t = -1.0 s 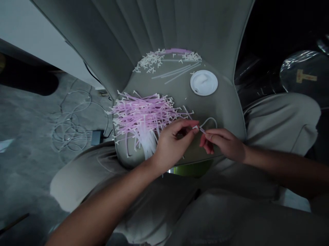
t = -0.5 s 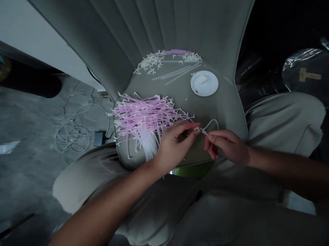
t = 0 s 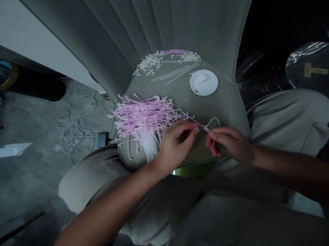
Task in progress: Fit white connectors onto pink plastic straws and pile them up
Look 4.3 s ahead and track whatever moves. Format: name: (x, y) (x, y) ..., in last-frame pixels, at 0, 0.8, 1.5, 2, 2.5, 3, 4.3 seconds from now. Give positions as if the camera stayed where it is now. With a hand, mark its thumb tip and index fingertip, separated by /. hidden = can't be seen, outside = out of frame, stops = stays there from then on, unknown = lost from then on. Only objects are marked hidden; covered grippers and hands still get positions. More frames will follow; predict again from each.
pink and clear straw assembly: (208, 127) (213, 115) (209, 119) (216, 113) (221, 114) (200, 112) (197, 110)
small white connector: (196, 129) (199, 131) (199, 136) hidden hidden hidden hidden
left hand: (196, 132)/(199, 126) (199, 134)/(199, 131) (199, 135)/(201, 135) (186, 132)/(196, 125) (185, 115)/(191, 111) (204, 63)/(202, 65) (200, 75)/(197, 75)
right hand: (209, 136)/(209, 148) (206, 128)/(204, 132) (201, 137)/(201, 140) (208, 127)/(205, 131) (207, 132)/(205, 136) (193, 130)/(191, 130) (191, 127)/(189, 128)

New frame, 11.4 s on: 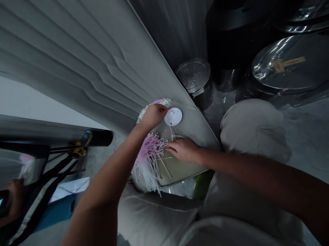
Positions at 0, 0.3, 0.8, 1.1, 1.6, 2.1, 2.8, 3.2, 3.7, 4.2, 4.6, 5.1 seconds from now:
left hand: (166, 112)/(167, 112) (168, 113)/(169, 112) (171, 115)/(172, 114) (173, 116)/(173, 116) (168, 115)/(169, 115) (171, 116)/(173, 115) (170, 117)/(172, 116) (169, 117)/(170, 117) (171, 117)/(171, 116) (170, 118)/(171, 117) (170, 115)/(171, 115) (172, 120)/(173, 120)

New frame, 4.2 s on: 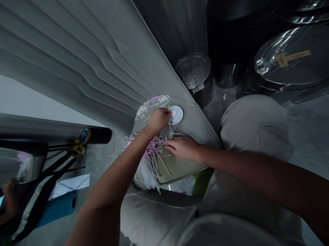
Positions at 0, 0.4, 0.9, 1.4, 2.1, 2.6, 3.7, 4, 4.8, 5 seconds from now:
left hand: (169, 114)/(170, 114) (169, 112)/(170, 112) (171, 117)/(172, 117) (168, 116)/(170, 115) (168, 117)/(169, 115) (172, 117)/(174, 117) (174, 115)/(176, 114) (173, 113)/(175, 112) (169, 119)/(168, 119) (173, 122)/(175, 121)

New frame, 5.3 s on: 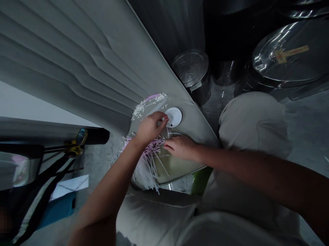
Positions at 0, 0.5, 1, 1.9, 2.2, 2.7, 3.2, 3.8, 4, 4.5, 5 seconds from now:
small white connector: hidden hidden hidden hidden hidden hidden hidden (156, 147) (155, 149) (162, 149) (161, 149)
left hand: (168, 121)/(169, 118) (164, 120)/(164, 120) (166, 118)/(165, 118) (166, 118)/(165, 119) (166, 119)/(165, 119) (168, 119)/(166, 119) (164, 118)/(163, 118) (155, 149)/(159, 153) (154, 152)/(160, 157) (161, 152)/(165, 156) (160, 150)/(164, 155)

